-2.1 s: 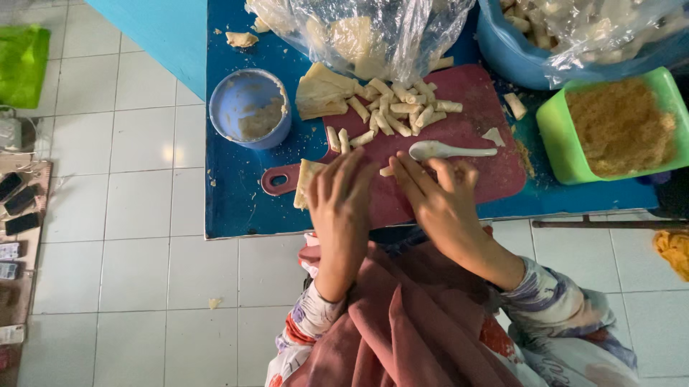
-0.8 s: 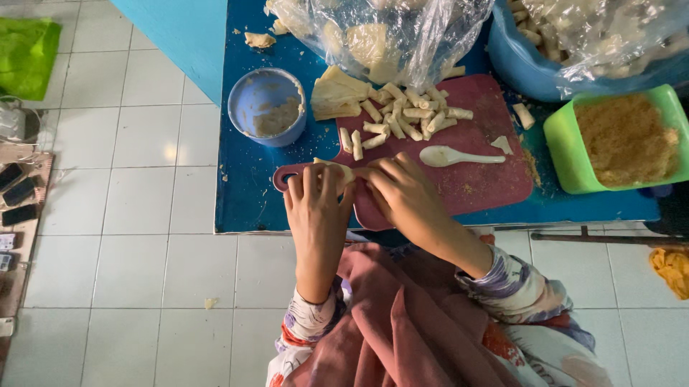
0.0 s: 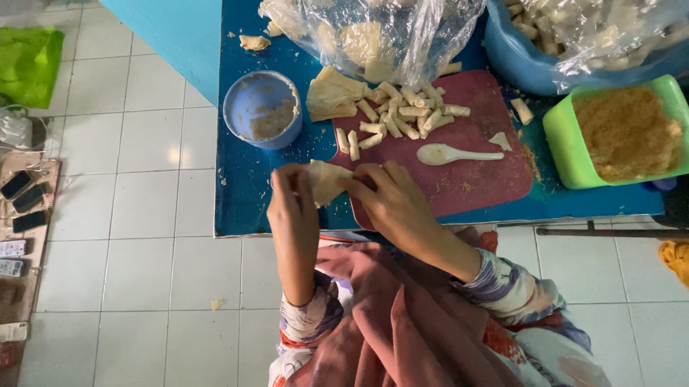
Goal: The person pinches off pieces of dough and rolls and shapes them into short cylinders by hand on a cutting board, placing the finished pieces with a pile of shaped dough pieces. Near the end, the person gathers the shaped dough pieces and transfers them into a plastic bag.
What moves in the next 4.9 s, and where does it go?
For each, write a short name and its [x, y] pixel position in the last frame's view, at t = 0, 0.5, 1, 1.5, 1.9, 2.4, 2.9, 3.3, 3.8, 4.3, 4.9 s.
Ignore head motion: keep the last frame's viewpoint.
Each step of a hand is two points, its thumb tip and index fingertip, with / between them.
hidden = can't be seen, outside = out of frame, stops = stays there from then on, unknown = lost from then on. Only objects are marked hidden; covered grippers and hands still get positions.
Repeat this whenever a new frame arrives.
white plastic spoon: [452, 155] [449, 156] [426, 169] [431, 160] [459, 158] stops
thin dough wrapper: [312, 172] [351, 173] [412, 192] [413, 190] [414, 191] [411, 193] [411, 193] [411, 193] [401, 193] [413, 193] [409, 191]
left hand: [303, 174]/[299, 173] [345, 173]/[341, 167] [402, 213]/[400, 196] [397, 213]/[398, 197] [394, 212]/[397, 195] [390, 199]/[382, 194] [391, 198]/[386, 197] [388, 201]/[384, 195] [388, 200]/[384, 192] [399, 203]/[393, 199] [407, 207]/[402, 195]
right hand: [364, 199]/[343, 179] [462, 163]/[457, 140] [444, 191]/[429, 171] [442, 184]/[427, 162] [464, 190]/[455, 182] [589, 157]/[611, 160] [600, 130]/[602, 133] [471, 170]/[477, 163] [412, 211]/[403, 193] [429, 196]/[435, 188] [423, 200]/[425, 183]

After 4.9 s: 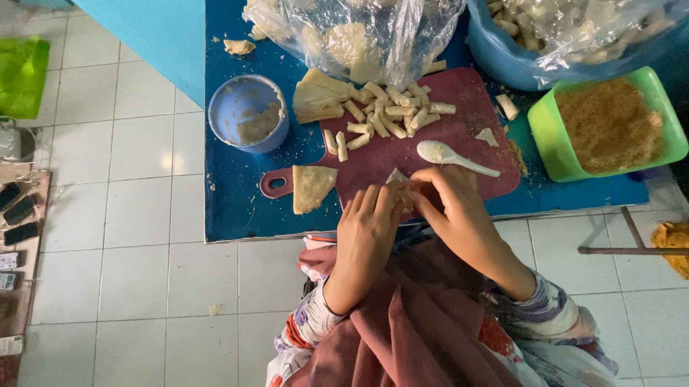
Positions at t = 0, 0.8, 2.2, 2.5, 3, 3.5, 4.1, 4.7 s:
stack of triangular dough wrappers: [311, 185] [311, 185] [311, 185] [311, 185] [311, 185] [311, 185] [318, 170] [308, 180]
thin dough wrapper: [399, 189] [397, 191] [394, 186] [395, 178] [393, 181] [389, 169] hidden hidden
left hand: [398, 206]/[393, 194] [393, 216]/[390, 199] [390, 203]/[386, 191] [392, 197]/[389, 187] [390, 193]/[389, 171] [362, 189]/[370, 160] [333, 178]/[324, 174] [245, 178]/[244, 179]
right hand: [413, 198]/[415, 181] [405, 215]/[404, 197] [404, 203]/[400, 189] [406, 196]/[404, 181] [405, 195]/[399, 177] [404, 183]/[397, 163] [369, 163]/[354, 144] [355, 193]/[332, 177]

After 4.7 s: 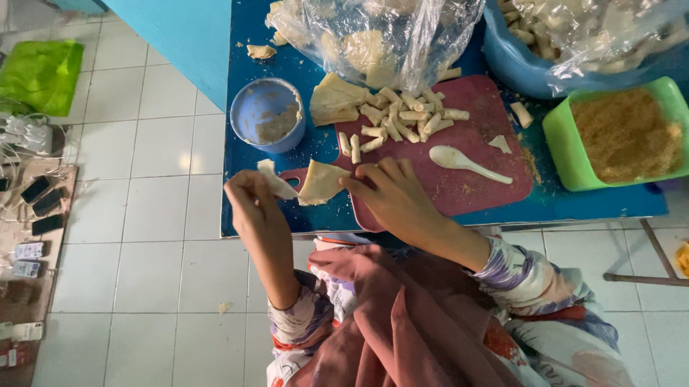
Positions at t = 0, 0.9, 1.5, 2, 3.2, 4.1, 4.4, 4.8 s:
white plastic spoon: [462, 161] [435, 169] [461, 150] [428, 173] [453, 156] stops
thin dough wrapper: [276, 181] [410, 187] [412, 187] [413, 192] [411, 190] [411, 190] [401, 191] [397, 190]
left hand: [261, 177]/[260, 178] [397, 215]/[400, 191] [401, 215]/[403, 190] [403, 213]/[401, 193] [396, 195]/[387, 191] [387, 199]/[376, 191] [388, 197]/[379, 186] [402, 207]/[379, 180]
right hand: [366, 195]/[344, 179] [456, 182]/[436, 165] [475, 168]/[450, 151] [447, 190]/[420, 174] [585, 146]/[595, 142] [537, 147]/[541, 146] [407, 191]/[411, 185] [411, 205]/[402, 187]

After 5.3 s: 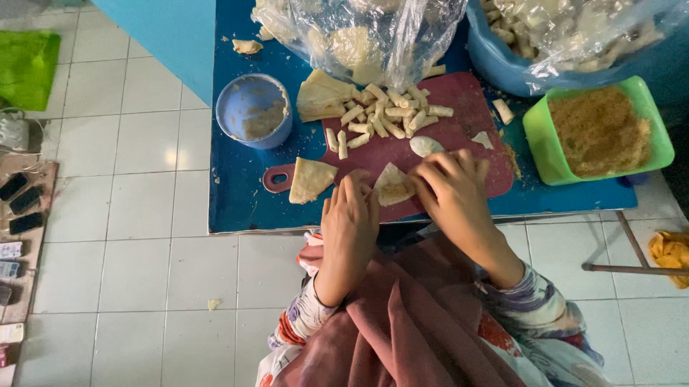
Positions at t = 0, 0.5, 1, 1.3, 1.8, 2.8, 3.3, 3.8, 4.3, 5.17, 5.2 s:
stack of triangular dough wrappers: [310, 178] [310, 178] [310, 178] [310, 178] [310, 178] [310, 178] [310, 178] [310, 178] [310, 178] [321, 168] [320, 168]
thin dough wrapper: [393, 185] [394, 179] [394, 181] [393, 176] [392, 176] [390, 178] [390, 175] [389, 172] [387, 168] hidden hidden
left hand: [373, 193]/[365, 179] [390, 191]/[381, 177] [397, 195]/[384, 175] [394, 194]/[382, 181] [389, 193]/[381, 187] [389, 192]/[386, 180] [384, 181]/[382, 176] [386, 183]/[384, 166] [377, 183]/[381, 159] [329, 174]/[321, 169] [328, 173]/[321, 170]
right hand: [413, 183]/[416, 175] [407, 184]/[414, 178] [408, 183]/[410, 174] [404, 195]/[399, 185] [398, 203]/[396, 187] [398, 194]/[395, 178] [400, 185]/[405, 173] [400, 187]/[396, 172] [405, 182]/[396, 163] [377, 120]/[379, 115] [376, 120]/[377, 116]

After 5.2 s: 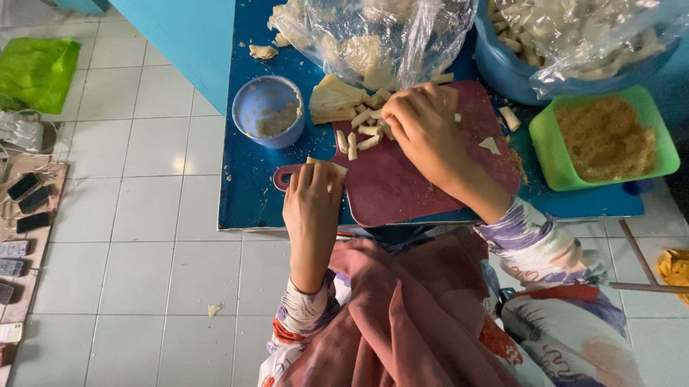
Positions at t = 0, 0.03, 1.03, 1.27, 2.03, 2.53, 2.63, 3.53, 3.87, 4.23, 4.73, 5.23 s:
left hand: [337, 176]/[329, 171] [336, 175]/[329, 172] [327, 183]/[323, 180] [321, 179]/[320, 177] [325, 179]/[317, 178] [320, 174]/[316, 176] [319, 175]/[316, 176] [324, 184]/[309, 159] [326, 185]/[310, 159] [328, 184]/[311, 161] [318, 183]/[306, 168] [316, 182]/[305, 170]
right hand: [386, 125]/[387, 120] [384, 125]/[386, 121] [357, 191]/[346, 174] [356, 190]/[344, 175] [351, 195]/[333, 181] [352, 195]/[335, 183] [350, 197]/[334, 183] [348, 197]/[334, 182] [353, 194]/[336, 180] [355, 194]/[334, 177] [349, 196]/[330, 183] [345, 198]/[327, 184]

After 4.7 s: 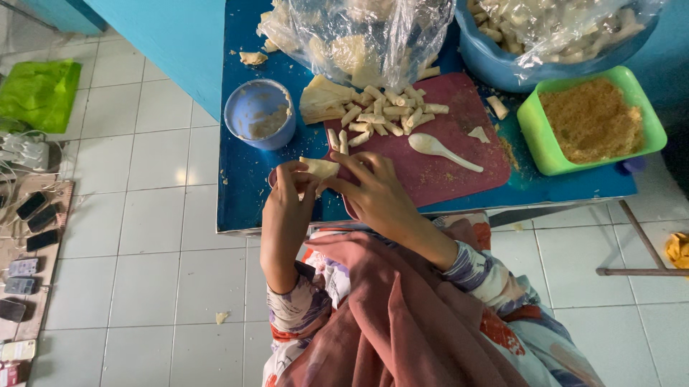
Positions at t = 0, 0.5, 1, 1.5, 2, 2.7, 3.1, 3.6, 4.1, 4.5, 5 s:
white plastic spoon: [438, 148] [438, 148] [438, 148] [438, 148] [438, 148] [437, 150] [411, 168] [427, 156] [435, 150] [435, 149] [428, 159]
thin dough wrapper: hidden hidden hidden hidden [261, 165] [412, 180] [408, 187] [405, 184] [403, 183] [401, 185] [398, 185]
left hand: [314, 182]/[302, 169] [312, 182]/[301, 171] [266, 160]/[263, 162] [317, 177]/[312, 173] [247, 160]/[246, 160] [403, 191]/[402, 181] [385, 213]/[396, 185] [385, 212]/[395, 185] [384, 212]/[395, 187] [375, 208]/[387, 178] [382, 197]/[373, 187]
right hand: [345, 194]/[326, 181] [341, 196]/[322, 183] [340, 197]/[327, 182] [341, 194]/[327, 175] [339, 193]/[326, 177] [441, 160]/[441, 143] [440, 178]/[409, 168] [444, 171]/[419, 159] [454, 166]/[435, 156] [447, 173]/[440, 162] [563, 106]/[570, 110]

